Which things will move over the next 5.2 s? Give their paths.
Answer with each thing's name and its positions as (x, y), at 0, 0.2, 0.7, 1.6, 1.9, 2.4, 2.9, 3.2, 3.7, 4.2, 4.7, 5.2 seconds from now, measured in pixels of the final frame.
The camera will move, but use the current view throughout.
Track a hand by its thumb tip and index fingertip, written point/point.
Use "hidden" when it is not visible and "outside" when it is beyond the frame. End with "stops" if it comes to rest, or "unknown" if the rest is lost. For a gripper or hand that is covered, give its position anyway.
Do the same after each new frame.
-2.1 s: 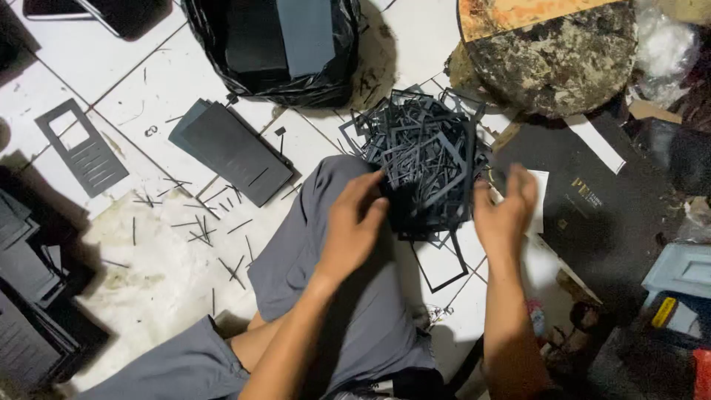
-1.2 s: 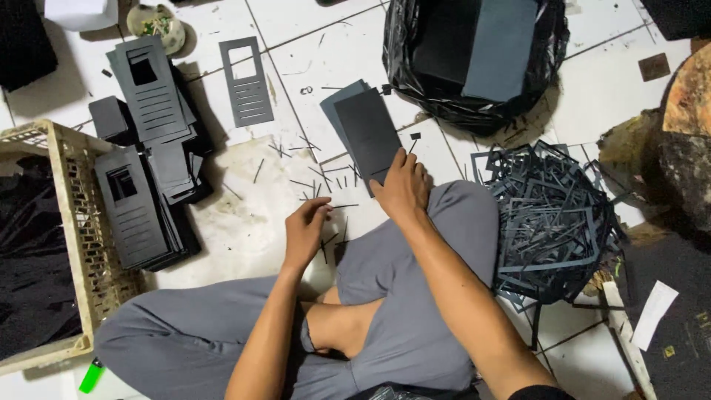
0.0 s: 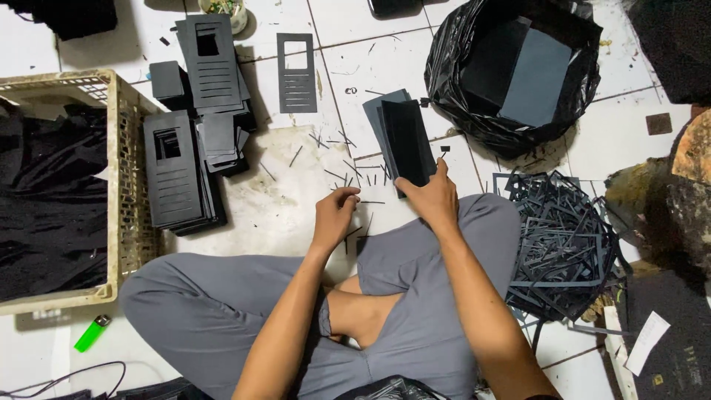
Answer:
black die-cut wallet panel: (409, 144) (410, 146) (328, 203) (329, 223) (342, 228) (326, 214) (327, 234) (330, 241) (334, 227) (345, 209) (364, 215) (277, 170)
small black square cutout: hidden hidden hidden (349, 175) (259, 156) (213, 140) stops
thin black border offcut: hidden hidden hidden hidden hidden hidden hidden (354, 215) (332, 177) (309, 181) (391, 208) (349, 188)
left hand: (352, 198)/(359, 193) (356, 191)/(363, 188) (318, 188)/(324, 189) (326, 198)/(328, 194) (327, 205)/(326, 201) (308, 184)/(324, 186) (337, 199)/(337, 199) (345, 215)/(345, 218) (328, 198)/(327, 200) (292, 193)/(286, 192) (355, 232)/(352, 231) (284, 186)/(289, 192)
right hand: (398, 183)/(440, 162) (389, 184)/(425, 170) (344, 209)/(366, 182) (348, 184)/(352, 167) (258, 166)/(257, 162) (336, 172)/(338, 162) (346, 192)/(342, 201) (348, 191)/(346, 199) (361, 181)/(354, 173) (364, 184)/(359, 198) (399, 163)/(377, 182) (327, 206)/(343, 224)

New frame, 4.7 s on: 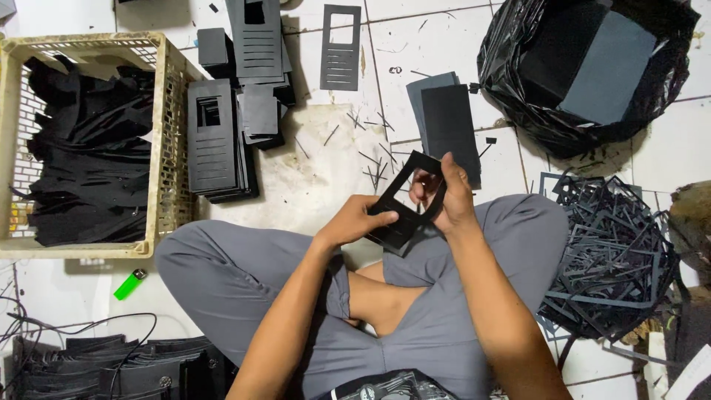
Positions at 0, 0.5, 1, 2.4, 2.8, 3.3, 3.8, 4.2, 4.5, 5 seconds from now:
black die-cut wallet panel: (407, 203) (324, 149) (272, 163) (389, 187) (386, 171) (380, 193) (375, 185) (375, 183) (371, 181) (367, 176)
thin black border offcut: (435, 200) (394, 175) (390, 193) (610, 309) hidden hidden hidden hidden hidden hidden
left hand: (394, 220)/(391, 218) (328, 166)/(332, 173) (278, 171)/(283, 171) (379, 197)/(376, 193) (378, 193)/(379, 187) (378, 188)/(374, 190) (372, 183)/(372, 187) (378, 188)/(375, 189) (378, 188)/(374, 188) (374, 183)/(372, 185)
right hand: (450, 154)/(424, 172) (369, 190)/(383, 210) (360, 230)/(386, 242) (595, 284)/(579, 289) (397, 194)/(396, 185) (387, 201)/(382, 194) (385, 196)/(385, 199) (390, 196)/(387, 193) stops

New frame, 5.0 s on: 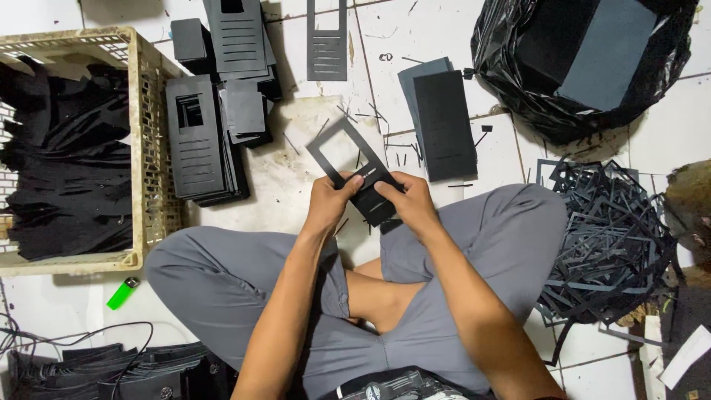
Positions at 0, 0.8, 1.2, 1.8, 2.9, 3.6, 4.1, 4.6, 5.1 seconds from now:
black die-cut wallet panel: (357, 172) (356, 175) (357, 175) (356, 171) (350, 161) stops

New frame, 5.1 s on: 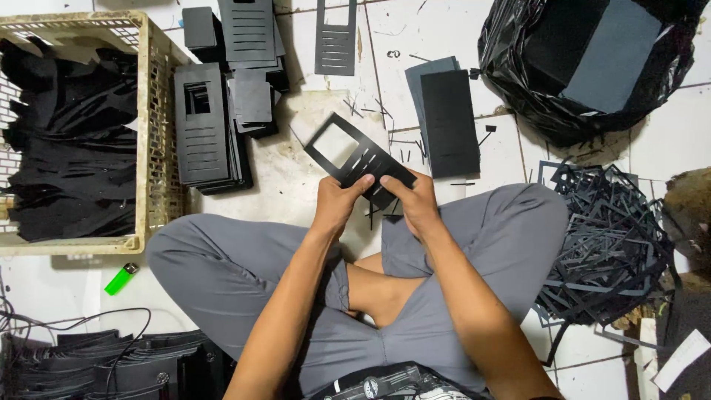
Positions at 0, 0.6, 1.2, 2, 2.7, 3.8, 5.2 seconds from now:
black die-cut wallet panel: (357, 160) (352, 155) (361, 163) (356, 165) (363, 188) (339, 171) (355, 157)
left hand: (374, 179)/(369, 179) (370, 177)/(364, 174) (379, 175)/(370, 189) (379, 188)/(374, 185) (367, 197)/(363, 200) (352, 189)/(348, 186) (349, 177)/(349, 178)
right hand: (380, 178)/(385, 181) (388, 178)/(388, 179) (385, 183)/(385, 177) (380, 184)/(381, 185) (378, 194)/(374, 198) (373, 200)/(378, 172) (386, 183)/(383, 189)

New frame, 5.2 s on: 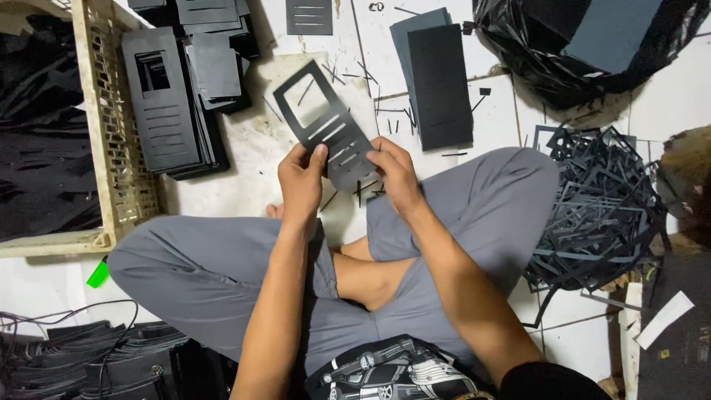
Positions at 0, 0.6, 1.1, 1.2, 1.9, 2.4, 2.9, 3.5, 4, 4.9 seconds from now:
black die-cut wallet panel: (328, 126) (345, 127) (340, 126) (340, 129) (320, 134) (280, 146) (152, 117) (160, 114) stops
black die-cut wallet panel: (440, 87) (440, 87) (440, 87) (440, 87) (440, 87) (440, 87) (440, 87) (440, 87) (444, 94) (335, 156)
left hand: (326, 147)/(326, 149) (345, 152)/(337, 164) (342, 154)/(337, 163) (344, 155)/(339, 162) (298, 147)/(310, 150) (257, 160)/(248, 149) (151, 153)/(146, 138) (215, 143)/(212, 129) (334, 148)/(340, 140) (308, 125)/(320, 134)
right hand: (368, 154)/(365, 160) (363, 156)/(363, 138) (387, 148)/(366, 140) (371, 161)/(363, 154) (379, 177)/(375, 158) (314, 174)/(312, 151) (191, 155)/(194, 127) (429, 133)/(436, 118) (445, 134)/(485, 100) (356, 174)/(373, 124)

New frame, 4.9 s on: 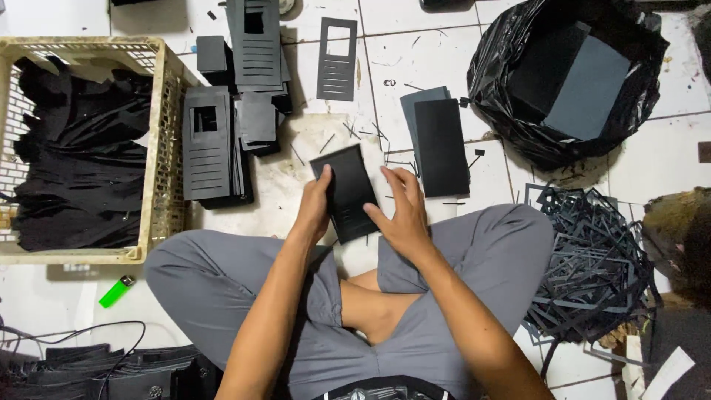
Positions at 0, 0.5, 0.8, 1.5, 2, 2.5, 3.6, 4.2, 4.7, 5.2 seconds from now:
black die-cut wallet panel: (347, 194) (349, 206) (351, 217) (352, 216) (358, 219) (375, 190) (265, 140) (353, 167) (350, 166) (362, 180)
small black square cutout: hidden (373, 178) (300, 143) (246, 119) stops
thin black border offcut: hidden hidden hidden hidden (363, 168) (337, 173) (428, 193) (440, 193) stops
left hand: (326, 165)/(335, 176) (310, 170)/(338, 173) (328, 170)/(334, 173) (357, 181)/(356, 180) (350, 182)/(360, 193) (326, 166)/(316, 165) (270, 153)/(281, 155) (339, 170)/(342, 172) (340, 171)/(341, 170) (362, 186)/(362, 187)
right hand: (365, 207)/(382, 166) (379, 186)/(383, 182) (312, 149)/(319, 135) (376, 183)/(375, 179) (387, 171)/(395, 158) (404, 168)/(395, 174) (362, 219)/(356, 213) (376, 190)/(377, 182) (375, 190)/(378, 187) (371, 197)/(374, 189)

